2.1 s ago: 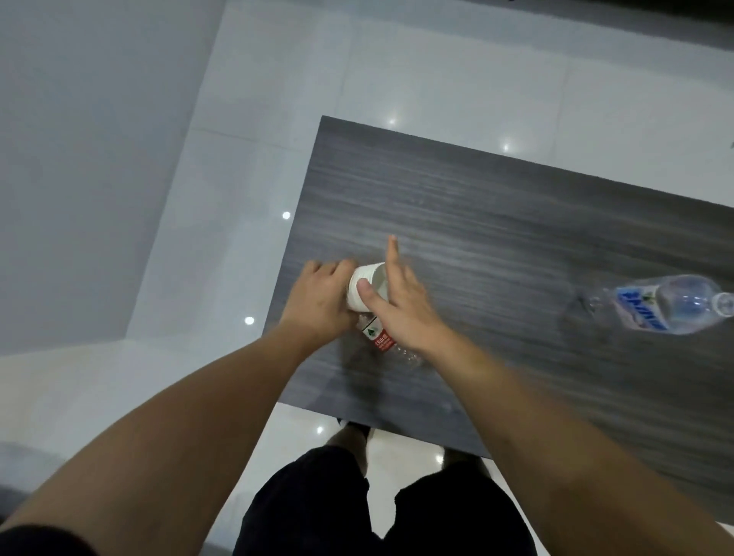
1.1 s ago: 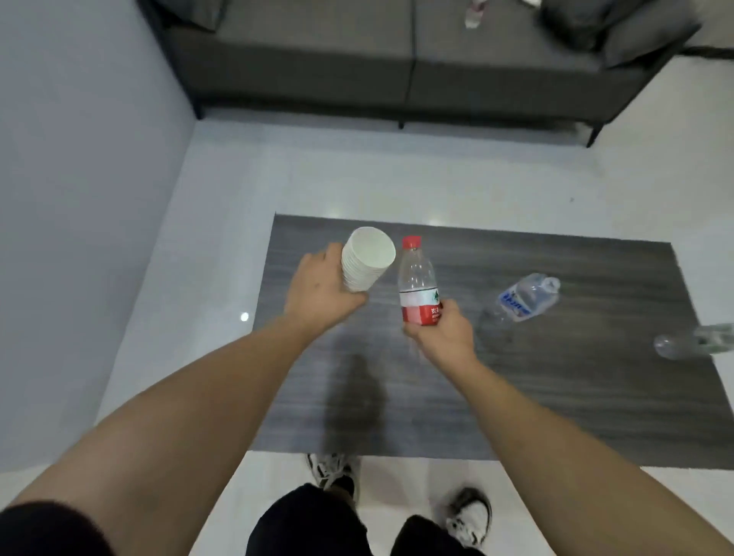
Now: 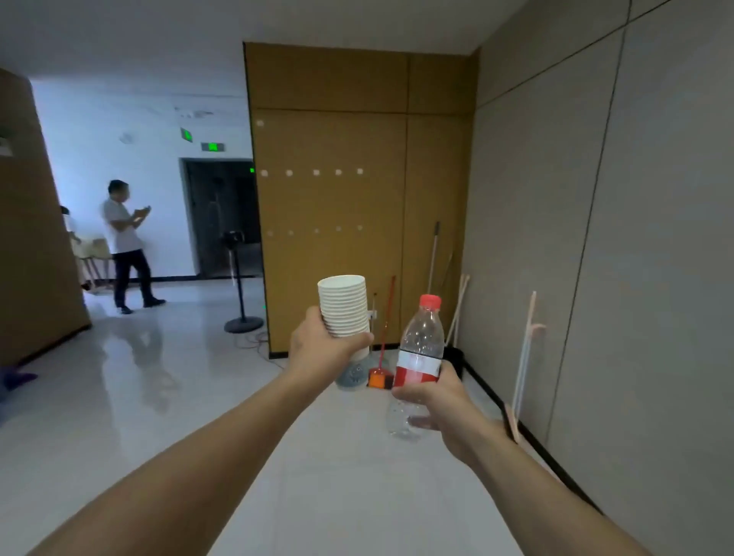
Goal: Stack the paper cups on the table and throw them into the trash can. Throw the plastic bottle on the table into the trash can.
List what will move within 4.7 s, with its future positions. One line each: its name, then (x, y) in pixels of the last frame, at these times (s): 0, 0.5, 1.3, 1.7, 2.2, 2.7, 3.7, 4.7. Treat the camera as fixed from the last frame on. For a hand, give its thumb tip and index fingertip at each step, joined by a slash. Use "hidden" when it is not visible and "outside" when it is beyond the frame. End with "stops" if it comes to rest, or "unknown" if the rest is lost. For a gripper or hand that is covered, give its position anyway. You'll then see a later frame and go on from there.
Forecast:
stack of white paper cups: (346, 328) (432, 312) (431, 310) (426, 307) (433, 306) (441, 340) hidden hidden
plastic bottle with red cap and red label: (417, 367) (471, 331) (469, 315) (453, 311) (449, 316) (447, 347) (444, 318) hidden
left hand: (373, 335)/(339, 308) (440, 302)/(422, 284) (442, 304)/(428, 298) (433, 304)/(422, 302) (436, 314)/(431, 306) (438, 356)/(439, 351) (424, 311)/(417, 308) (317, 350)/(300, 351)
right hand: (391, 393)/(414, 362) (450, 341)/(474, 332) (464, 311)/(469, 316) (449, 312)/(459, 314) (446, 323)/(453, 324) (445, 356)/(447, 355) (431, 322)/(428, 319) (311, 354)/(283, 347)

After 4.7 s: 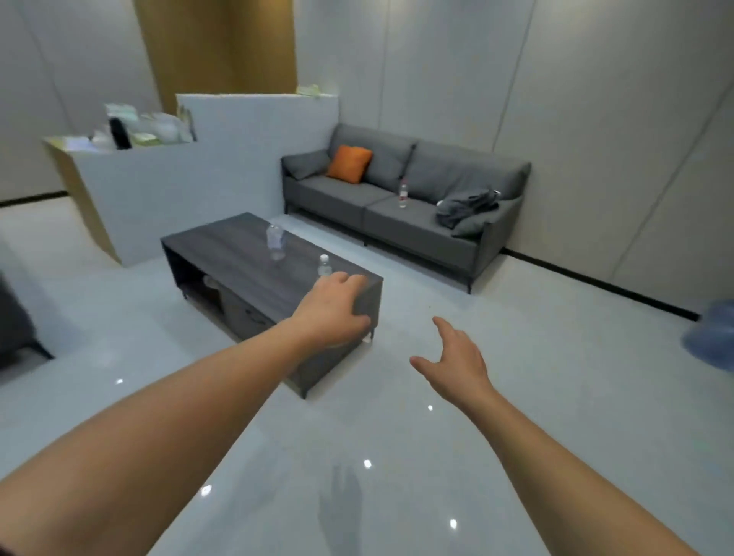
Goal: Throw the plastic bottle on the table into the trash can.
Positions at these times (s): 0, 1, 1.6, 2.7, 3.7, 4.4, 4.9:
large uncapped plastic bottle with blue label: (275, 241) (275, 241) (275, 241) (278, 248) (273, 362) outside hidden
small clear plastic bottle with white cap: (325, 273) (325, 273) (314, 274) (273, 268) (195, 444) outside hidden
left hand: (368, 318)/(361, 282) (237, 228)/(231, 221) (262, 234)/(259, 234) (271, 242)/(282, 238) (244, 347)/(282, 352) outside unknown
right hand: (410, 356)/(435, 316) (274, 255)/(289, 250) (306, 259)/(316, 259) (265, 249)/(278, 252) (195, 391)/(188, 411) outside unknown

